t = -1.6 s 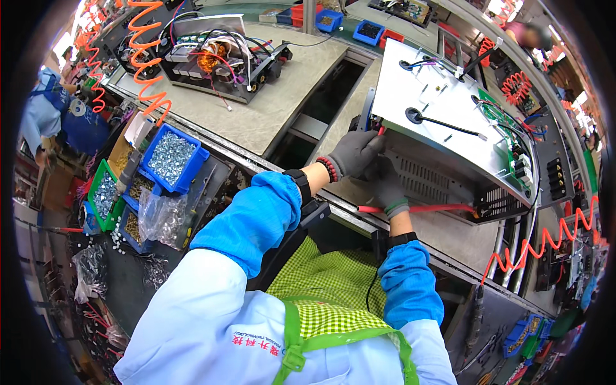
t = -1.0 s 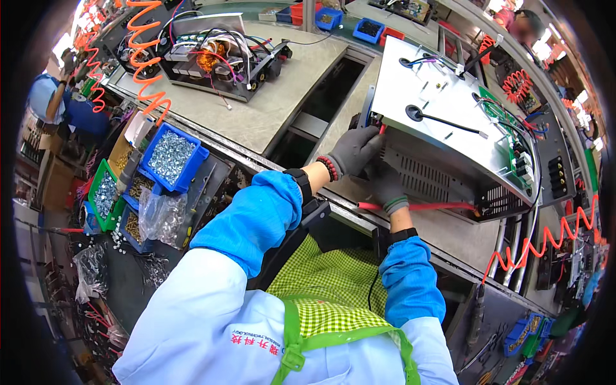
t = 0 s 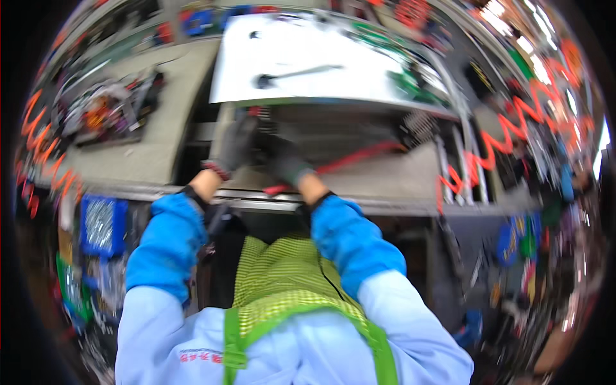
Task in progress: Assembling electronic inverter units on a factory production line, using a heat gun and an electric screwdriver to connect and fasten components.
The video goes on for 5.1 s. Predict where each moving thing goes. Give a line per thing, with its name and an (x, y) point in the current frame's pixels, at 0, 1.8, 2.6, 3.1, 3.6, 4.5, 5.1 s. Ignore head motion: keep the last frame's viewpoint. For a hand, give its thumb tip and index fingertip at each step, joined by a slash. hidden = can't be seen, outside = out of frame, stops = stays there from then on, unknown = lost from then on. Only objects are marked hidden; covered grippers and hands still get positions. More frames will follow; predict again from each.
steel wrench: (477, 269) (298, 173) (255, 199) (235, 188) (228, 192) (233, 209) (257, 234)
left hand: (252, 135)/(257, 119) (254, 126)/(256, 118) (261, 142)/(270, 114) (250, 116)/(259, 111) (246, 118)/(254, 109) (251, 121)/(257, 114) (267, 124)/(270, 125)
right hand: (256, 157)/(253, 141) (300, 203)/(297, 204) (251, 221)/(246, 221) (231, 185)/(232, 185) (232, 175)/(230, 190) (226, 184)/(222, 195) (250, 214)/(255, 194)

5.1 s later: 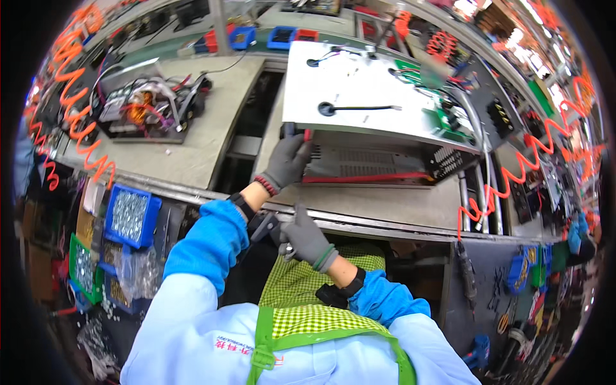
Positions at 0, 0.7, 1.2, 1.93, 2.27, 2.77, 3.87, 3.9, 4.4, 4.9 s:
thick red cable: (366, 178) (366, 178) (366, 178) (379, 158) (373, 160) (378, 144) (399, 186) (396, 186) (396, 188) (384, 178)
steel wrench: (288, 246) hidden hidden hidden hidden hidden (479, 299) stops
left hand: (308, 144)/(309, 145) (291, 221)/(289, 196) (109, 261)/(108, 256) (142, 267)/(142, 263) (145, 261)/(144, 261) (113, 276)/(113, 273) (349, 190)/(346, 178) (349, 191)/(346, 177) (338, 209)/(349, 187) (325, 152)/(320, 144)
right hand: (284, 226)/(288, 208) (399, 236)/(401, 212) (396, 196)/(397, 173) (369, 170)/(369, 162) (367, 171)/(366, 159) (373, 154)/(369, 143) (363, 200)/(357, 185) (362, 201)/(356, 185) (339, 200)/(340, 191) (323, 172)/(335, 173)

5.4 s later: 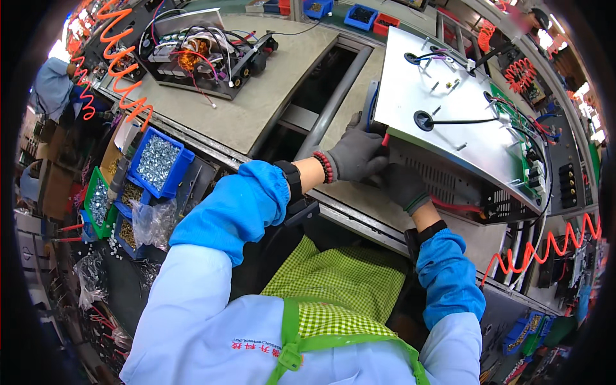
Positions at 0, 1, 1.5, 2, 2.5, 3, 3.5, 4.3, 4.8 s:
grey pneumatic screwdriver: (480, 320) (483, 320) (467, 325) (386, 253) (375, 247) (374, 248) (373, 248) (353, 252) (351, 254)
thick red cable: (439, 203) (428, 199) stops
left hand: (384, 164)/(384, 147) (375, 162)/(369, 155) (371, 162)/(367, 157) (375, 161)/(374, 152) (373, 160)/(371, 153) (371, 159)/(371, 152) stops
right hand: (377, 178)/(382, 174) (468, 326)/(487, 315) (478, 317)/(477, 310) (385, 271)/(382, 266) (361, 262)/(368, 258) (361, 264)/(368, 260) (358, 261)/(367, 257) (358, 256)/(336, 258) (357, 256)/(336, 259)

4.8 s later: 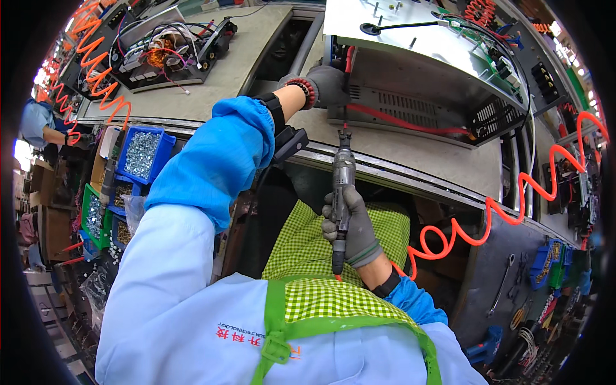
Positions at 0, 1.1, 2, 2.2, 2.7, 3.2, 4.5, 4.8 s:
grey pneumatic screwdriver: (343, 188) (370, 154) (438, 130) (430, 126) (421, 141) (418, 126) (427, 80) (429, 77)
thick red cable: (406, 125) (404, 117) (402, 118) (390, 116) (422, 123) (394, 115) (402, 119) (405, 118)
left hand: (346, 99)/(342, 92) (350, 119)/(356, 106) (364, 125)/(371, 112) (365, 128)/(370, 113) (367, 120)/(371, 106) (371, 119)/(374, 107) (358, 120)/(359, 108) (358, 121)/(359, 108)
right hand: (349, 188)/(330, 200) (390, 164)/(385, 192) (447, 161)/(462, 131) (440, 157)/(455, 123) (424, 177)/(445, 150) (435, 136)/(438, 132) (427, 93)/(427, 81) (424, 96)/(426, 83)

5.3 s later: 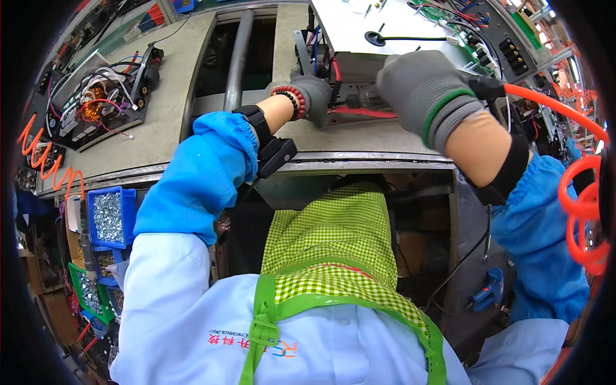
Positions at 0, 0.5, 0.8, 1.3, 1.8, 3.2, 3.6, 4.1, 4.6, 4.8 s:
grey pneumatic screwdriver: (409, 94) (441, 157) (419, 143) (420, 134) (420, 134) hidden hidden hidden hidden (417, 156)
thick red cable: (371, 114) (372, 118) (372, 118) (369, 118) (375, 116) (298, 120) stops
left hand: (315, 121)/(311, 107) (313, 115)/(302, 93) (295, 84)/(296, 85) (290, 85)/(290, 94) (286, 85)/(284, 92) (291, 91)/(289, 75) (338, 217)/(344, 181) (361, 202)/(364, 185) (427, 207)/(427, 166) (409, 206)/(399, 179)
right hand: (395, 108)/(396, 88) (449, 170)/(452, 154) (418, 142)/(420, 122) (298, 124)/(298, 114) (288, 125)/(282, 121) (342, 124)/(345, 96) (408, 125)/(415, 113) (421, 122)/(435, 111) (432, 155)/(446, 111) (459, 189)/(446, 109)

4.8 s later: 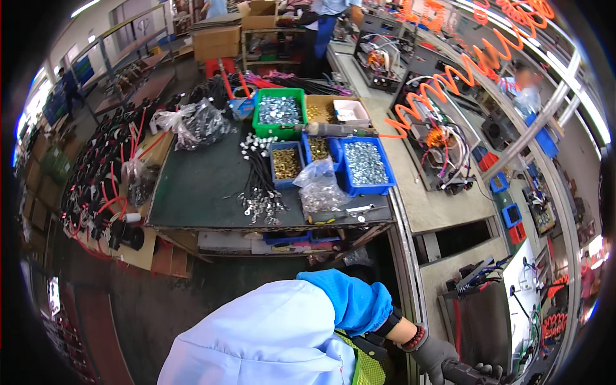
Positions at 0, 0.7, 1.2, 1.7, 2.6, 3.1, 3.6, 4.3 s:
grey pneumatic screwdriver: (467, 375) (471, 367) (474, 360) (477, 351) (481, 346) (485, 340) (486, 328) (493, 313)
left hand: outside/(445, 377) (458, 337)/(478, 313) (434, 282)/(452, 257) (448, 303)/(464, 288) (450, 301)/(457, 291) (443, 297)/(455, 292) stops
right hand: (484, 384)/(500, 368) (467, 333)/(484, 309) (471, 340)/(494, 332) (477, 330)/(498, 328) (481, 326)/(500, 322) (486, 321)/(504, 316) (479, 305)/(499, 297) (479, 292)/(495, 286)

